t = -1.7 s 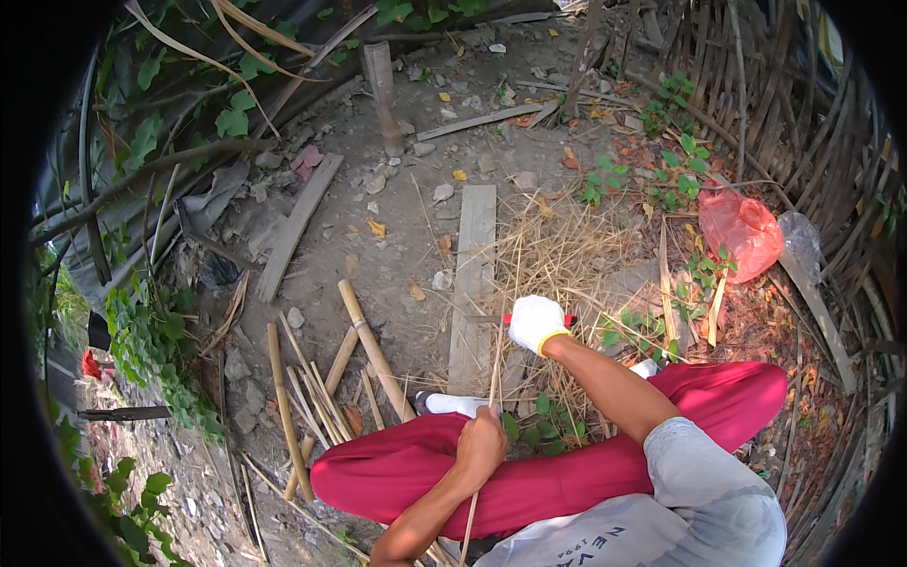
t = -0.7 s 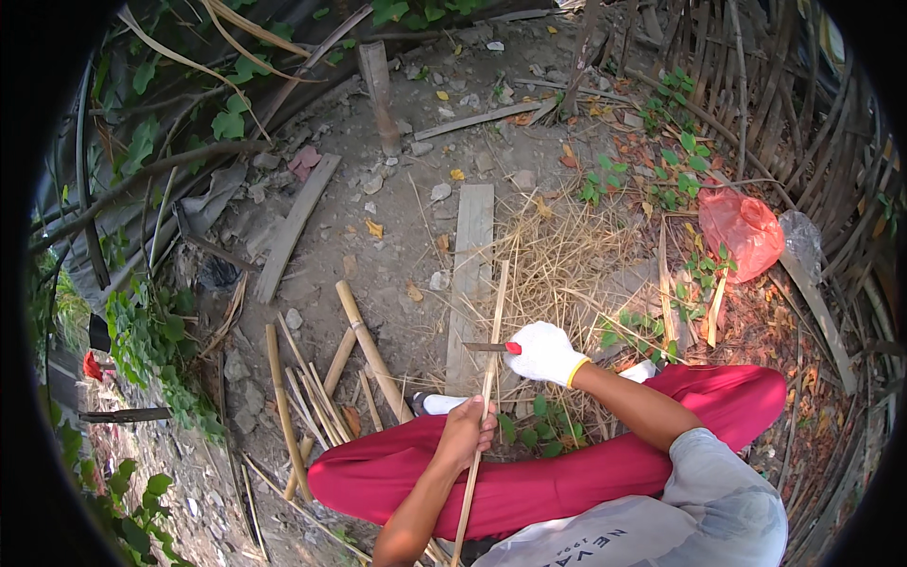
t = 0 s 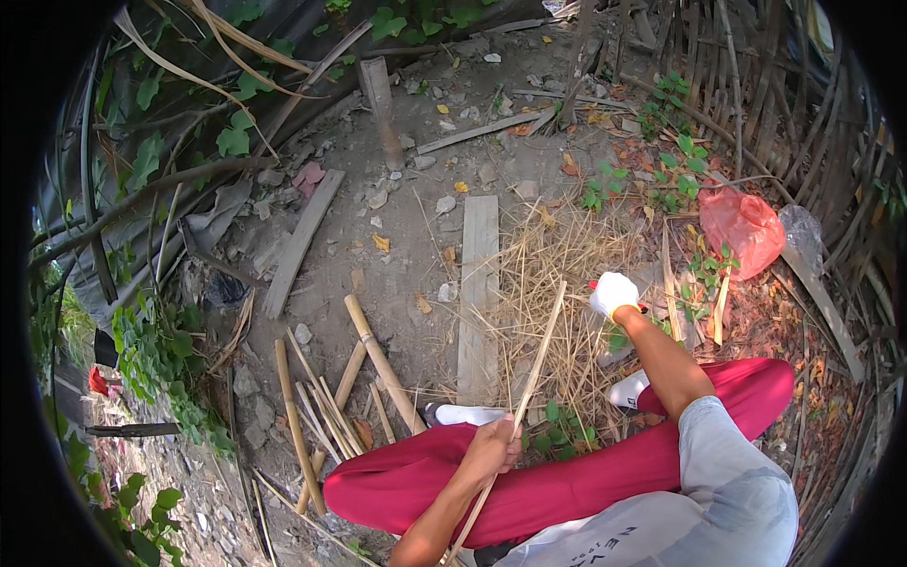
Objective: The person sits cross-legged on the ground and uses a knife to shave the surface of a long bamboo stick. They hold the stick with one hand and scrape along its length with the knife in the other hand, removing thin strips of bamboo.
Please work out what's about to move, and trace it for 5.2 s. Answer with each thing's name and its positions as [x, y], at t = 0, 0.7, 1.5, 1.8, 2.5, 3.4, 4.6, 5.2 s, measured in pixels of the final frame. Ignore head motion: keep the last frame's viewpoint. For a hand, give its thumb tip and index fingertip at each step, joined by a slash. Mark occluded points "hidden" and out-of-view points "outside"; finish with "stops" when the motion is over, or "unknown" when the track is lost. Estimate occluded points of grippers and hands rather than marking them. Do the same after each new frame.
long split bamboo stick: [520, 411] [440, 420] [335, 343] [434, 253] [539, 218] [478, 251] [498, 297] [577, 301]
red-handled knife: [601, 289] [584, 286] [641, 358] [730, 357] [699, 380] [595, 377] [537, 357] [591, 314]
left hand: [509, 415]/[516, 434] [443, 428]/[432, 431] [493, 429]/[475, 429] [542, 430]/[532, 422] [598, 408]/[589, 387] [536, 416]/[541, 398] [528, 415]/[540, 430] [550, 453]/[560, 473]
right hand: [597, 292]/[603, 291] [558, 291]/[551, 288] [617, 354]/[609, 360] [714, 350]/[706, 354] [685, 359]/[676, 367] [570, 379]/[586, 386] [531, 361]/[545, 357] [579, 323]/[589, 327]

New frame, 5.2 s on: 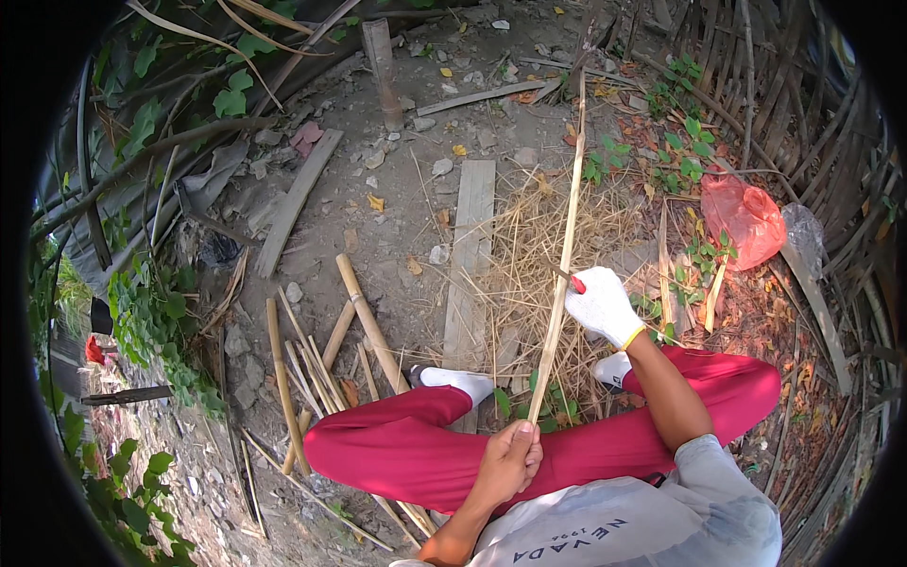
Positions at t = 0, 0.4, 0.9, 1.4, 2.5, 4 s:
long split bamboo stick: [564, 269] [550, 278] [469, 216] [487, 243] [492, 264] [482, 254]
red-handled knife: [578, 285] [556, 303] [527, 336] [520, 346] [519, 330] [509, 321]
left hand: [527, 424]/[536, 444] [486, 476]/[496, 483] [480, 402]/[479, 388] [510, 379]/[513, 381] [508, 381]/[506, 395] [494, 377]/[493, 390]
right hand: [565, 293]/[575, 297] [532, 309]/[552, 314] [508, 345]/[527, 350] [516, 354]/[528, 353] [513, 333]/[524, 331] [501, 325]/[511, 323]

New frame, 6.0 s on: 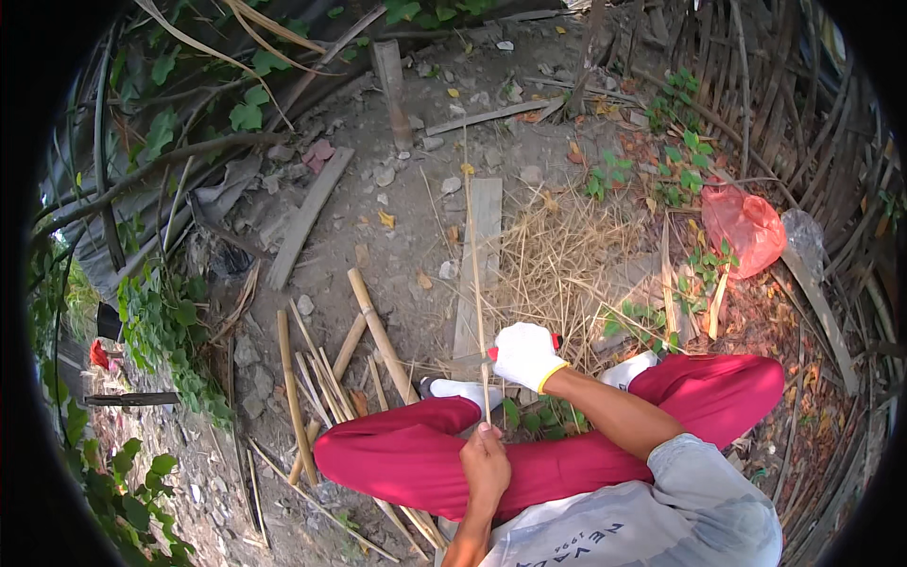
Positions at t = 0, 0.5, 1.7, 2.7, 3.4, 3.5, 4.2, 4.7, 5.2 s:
long split bamboo stick: [476, 283] [542, 285] [521, 306] [526, 295] [514, 283] [504, 267] [503, 238] [505, 248] [490, 263]
red-handled knife: [505, 352] [559, 269] [543, 248] [562, 240] [590, 225] [599, 215] [537, 338] [527, 335] [520, 336]
left hand: [482, 422]/[501, 439] [513, 471]/[527, 487] [476, 525]/[485, 530] [427, 513]/[425, 507] [417, 512]/[424, 517] [435, 506]/[439, 517] [535, 401]/[512, 414] [544, 414]/[523, 415] [540, 420]/[520, 419]
right hand: [502, 356]/[510, 353] [556, 271]/[565, 274] [542, 249]/[547, 248] [572, 246]/[574, 241] [598, 229]/[602, 227] [593, 225]/[603, 227] [534, 345]/[548, 348] [534, 345]/[543, 344] [523, 341]/[531, 340]

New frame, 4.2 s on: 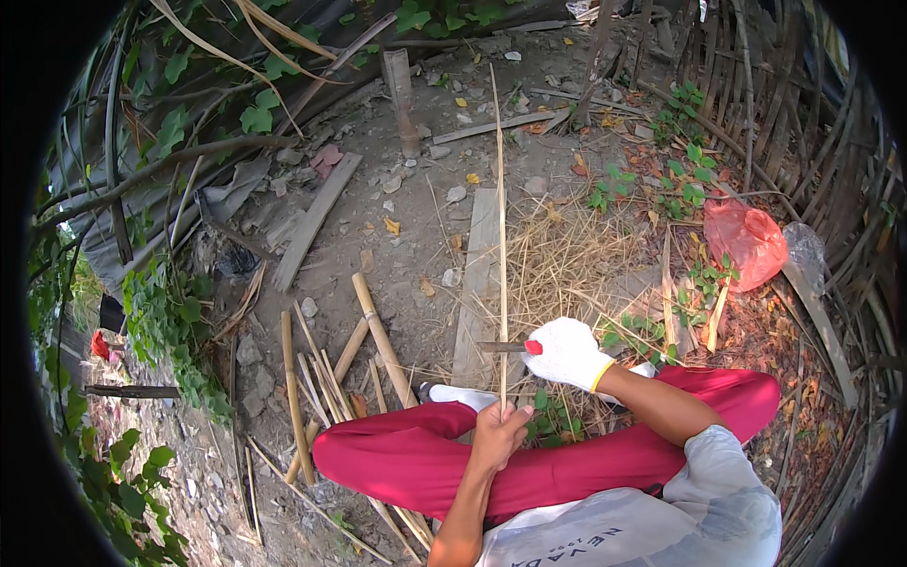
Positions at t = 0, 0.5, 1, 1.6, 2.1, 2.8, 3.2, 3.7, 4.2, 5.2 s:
long split bamboo stick: [503, 248] [506, 258] [490, 272] [540, 266] [510, 244] [497, 273] [542, 283] [499, 268] [543, 299] [529, 281]
red-handled knife: [534, 347] [525, 343] [519, 345] [558, 278] [534, 342] [523, 319] [559, 272] [524, 366] [560, 278] [557, 269]
left hand: [530, 408]/[507, 420] [539, 421]/[518, 422] [536, 427]/[516, 426] [542, 452]/[524, 453] [540, 429]/[520, 432] [542, 457]/[526, 457] [531, 480]/[511, 480] [527, 446]/[513, 449] [544, 484]/[527, 487] [489, 499]/[476, 501]
right hand: [531, 353]/[545, 357] [531, 354]/[540, 353] [521, 350]/[529, 349] [558, 292]/[565, 295] [539, 353]/[550, 353] [528, 323]/[537, 320] [561, 285]/[568, 284] [528, 373]/[538, 367] [556, 282]/[566, 283] [557, 275]/[562, 280]

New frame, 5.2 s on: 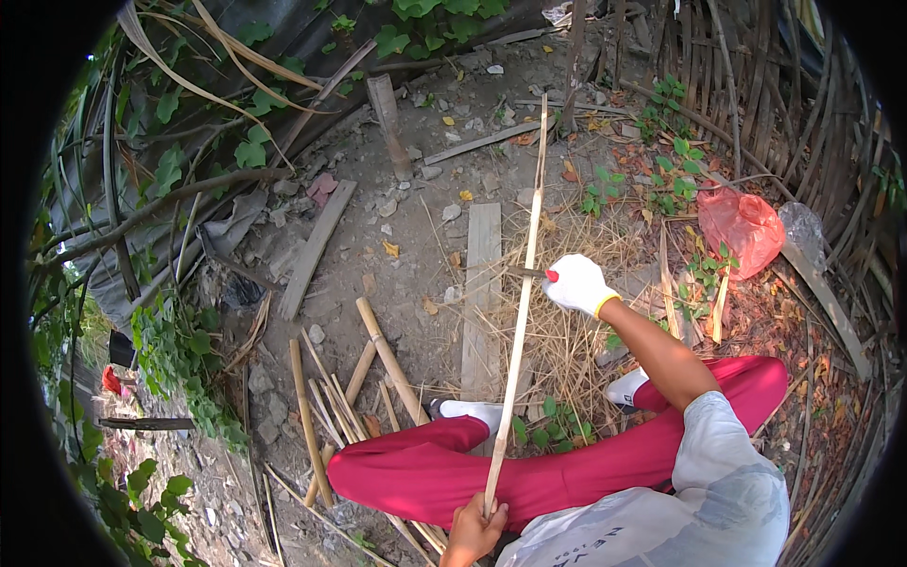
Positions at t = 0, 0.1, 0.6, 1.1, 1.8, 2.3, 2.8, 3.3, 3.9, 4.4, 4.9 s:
long split bamboo stick: [526, 291] [524, 295] [523, 312] [577, 335] [460, 283] [490, 304] [470, 328] [478, 355] [480, 369] [485, 369] [540, 385]
red-handled knife: [553, 276] [552, 277] [544, 261] [609, 217] [525, 296] [511, 322] [492, 351] [504, 360] [501, 356] [503, 338] [620, 235]
left hand: [503, 507]/[491, 510] [495, 511]/[485, 510] [503, 546]/[498, 540] outside [465, 531]/[450, 527] [461, 524]/[429, 503] [479, 435]/[464, 428] [501, 411]/[491, 423] [494, 423]/[486, 419] [499, 426]/[490, 422] [506, 497]/[499, 495]
right hand: [552, 283]/[558, 287] [553, 285]/[561, 288] [541, 269]/[549, 268] [604, 219]/[613, 224] [498, 279]/[497, 304] [476, 323]/[483, 334] [455, 362]/[474, 371] [508, 367]/[517, 362] [502, 360]/[511, 356] [503, 339]/[512, 338] [617, 243]/[624, 243]

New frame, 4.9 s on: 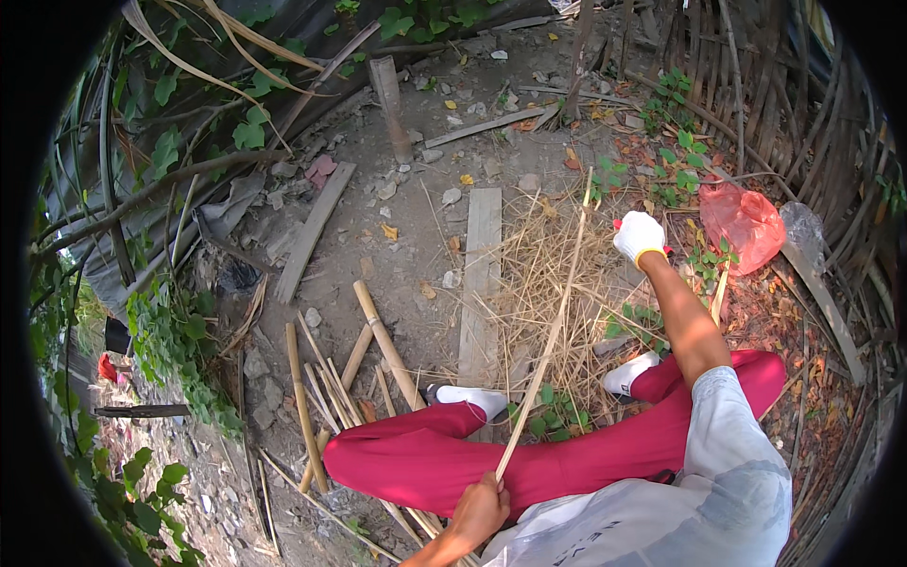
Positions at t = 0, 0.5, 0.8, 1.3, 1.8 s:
long split bamboo stick: [539, 376] [443, 345] [428, 346] [341, 349] [309, 327]
red-handled knife: [624, 227] [582, 268] [577, 279] [616, 325] [614, 323]
left hand: [503, 488]/[496, 486] [454, 425]/[447, 431] [406, 438]/[403, 441] [281, 436]/[275, 448] [249, 358]/[234, 360]
right hand: [618, 235]/[625, 235] [559, 280]/[578, 286] [561, 290]/[575, 284] [614, 308]/[622, 305] [825, 283]/[828, 281]

